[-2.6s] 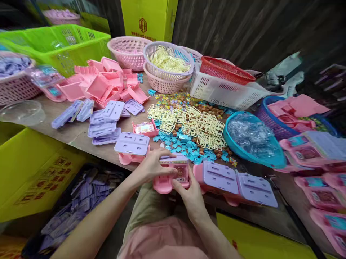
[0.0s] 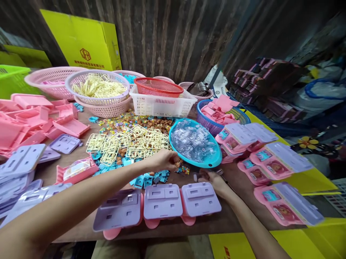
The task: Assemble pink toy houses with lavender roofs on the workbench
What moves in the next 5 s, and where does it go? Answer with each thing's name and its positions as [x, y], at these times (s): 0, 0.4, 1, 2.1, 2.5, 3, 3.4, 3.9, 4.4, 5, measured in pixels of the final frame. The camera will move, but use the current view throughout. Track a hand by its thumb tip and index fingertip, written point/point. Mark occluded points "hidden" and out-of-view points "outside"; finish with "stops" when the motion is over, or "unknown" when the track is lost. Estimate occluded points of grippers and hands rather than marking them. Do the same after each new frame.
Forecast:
pink toy house with lavender roof: [35, 201] [35, 201] [30, 215] [28, 217] [28, 218] outside [40, 219] [35, 218] [45, 212] [27, 222]
clear plastic window piece: [204, 175] [197, 182] [58, 235] [62, 204] [67, 202] [67, 220] [59, 233] [54, 237] [49, 241] [51, 243]
small brown toy figure: [178, 163] [78, 170] hidden hidden hidden hidden [42, 239] [46, 229] [34, 235] [14, 245]
left hand: [176, 170]/[175, 167] [87, 179]/[71, 177] [35, 225]/[35, 195] [23, 207]/[31, 194] [20, 210]/[29, 196] outside [49, 239]/[46, 236] [47, 231]/[58, 216] [55, 224]/[67, 219] outside
right hand: [200, 177]/[199, 176] [194, 191]/[198, 188] [60, 229]/[58, 234] [54, 207]/[66, 194] [61, 205]/[70, 194] [62, 219]/[73, 210] [56, 237]/[65, 214] [36, 218]/[37, 201] [38, 219]/[41, 201] [55, 237]/[62, 230]

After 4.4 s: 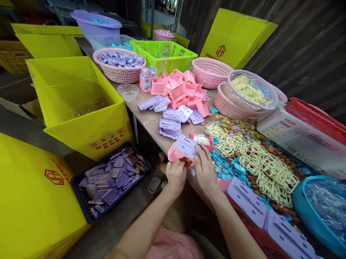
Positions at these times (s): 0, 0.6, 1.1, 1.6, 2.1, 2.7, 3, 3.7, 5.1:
pink toy house with lavender roof: [184, 150] [187, 151] [188, 154] [187, 155] [191, 157] [208, 167] stops
clear plastic window piece: [192, 171] [192, 173] [188, 163] hidden hidden hidden hidden hidden hidden
left hand: [186, 162]/[186, 164] [185, 155]/[175, 134] [191, 165]/[187, 140] [190, 163]/[186, 141] [192, 165]/[190, 143] [239, 173]/[235, 176] [234, 176]/[232, 174] [233, 179]/[233, 175] outside
right hand: [196, 156]/[194, 145] [198, 173]/[197, 172] [186, 161]/[194, 156] [187, 162]/[197, 157] [200, 181]/[210, 161] [247, 184]/[240, 184] [244, 181]/[240, 182] [274, 191]/[269, 192] outside

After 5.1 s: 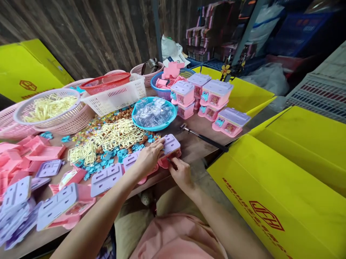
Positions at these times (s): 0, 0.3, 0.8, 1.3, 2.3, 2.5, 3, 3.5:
small blue plastic knob: hidden hidden hidden hidden [157, 160] [146, 174] [145, 178] [141, 176]
left hand: [163, 150]/[164, 153] [162, 150]/[164, 152] [163, 150]/[165, 150] [163, 150]/[166, 148] [158, 159]/[156, 168] [148, 169]/[146, 182] [133, 172]/[139, 158] [133, 174]/[140, 159]
right hand: [169, 162]/[167, 164] [168, 161]/[166, 163] [165, 161]/[165, 165] [165, 162]/[165, 164] [162, 168]/[159, 159] [148, 178]/[143, 169] [143, 178]/[145, 182] [138, 176]/[140, 179]

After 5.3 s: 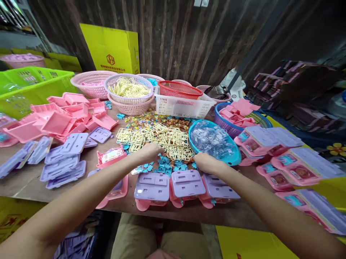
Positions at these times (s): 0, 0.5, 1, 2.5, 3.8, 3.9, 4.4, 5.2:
small blue plastic knob: hidden hidden hidden hidden hidden hidden [129, 201] [99, 212]
left hand: [157, 157]/[162, 156] [157, 159]/[160, 160] [145, 159]/[153, 156] [153, 178]/[149, 172] [152, 177]/[149, 172] [153, 177]/[149, 172] [121, 197]/[132, 176] [97, 193]/[102, 175]

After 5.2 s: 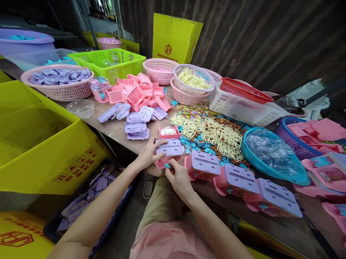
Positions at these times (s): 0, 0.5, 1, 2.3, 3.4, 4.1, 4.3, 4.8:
pink toy house with lavender roof: [169, 152] [170, 153] [169, 153] [169, 153] [178, 150] stops
small blue plastic door panel: hidden hidden hidden hidden hidden [211, 129] [219, 129] [297, 219]
small blue plastic knob: [168, 166] [165, 162] [165, 163] hidden [166, 158] stops
left hand: [166, 153]/[168, 142] [162, 150]/[166, 144] [162, 150]/[165, 144] [161, 150]/[165, 144] [209, 142]/[203, 140] [205, 130]/[203, 127] [210, 132]/[210, 129] [263, 202]/[278, 193]
right hand: [168, 167]/[165, 170] [166, 164]/[164, 168] [166, 164]/[164, 168] [164, 163]/[160, 165] [235, 148]/[230, 151] [212, 131]/[206, 125] [220, 130]/[216, 119] [303, 220]/[281, 205]

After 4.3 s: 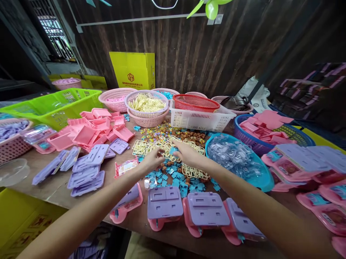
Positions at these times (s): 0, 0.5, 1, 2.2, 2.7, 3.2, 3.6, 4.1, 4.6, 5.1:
pink toy house with lavender roof: [242, 222] [250, 222] [272, 231] [272, 223] [271, 224] [269, 220] [274, 227] [270, 226] [267, 230] [267, 230]
small blue plastic door panel: [174, 151] [269, 252] [275, 257] [274, 232] [271, 229] [269, 225] [274, 232] [266, 232] hidden hidden
left hand: [165, 159]/[166, 153] [236, 232]/[246, 212] [274, 248]/[269, 217] [254, 216]/[249, 204] [255, 214]/[247, 201] [251, 210]/[245, 200] [276, 240]/[250, 202] [272, 241]/[252, 206] [258, 251]/[272, 214] [178, 185]/[174, 182]
right hand: [174, 152]/[168, 141] [272, 254]/[252, 230] outside/[275, 246] [270, 239]/[275, 234] [268, 238]/[271, 233] [264, 233]/[272, 234] [286, 240]/[292, 224] [276, 233]/[282, 213] [288, 253]/[295, 230] [280, 246]/[293, 246]

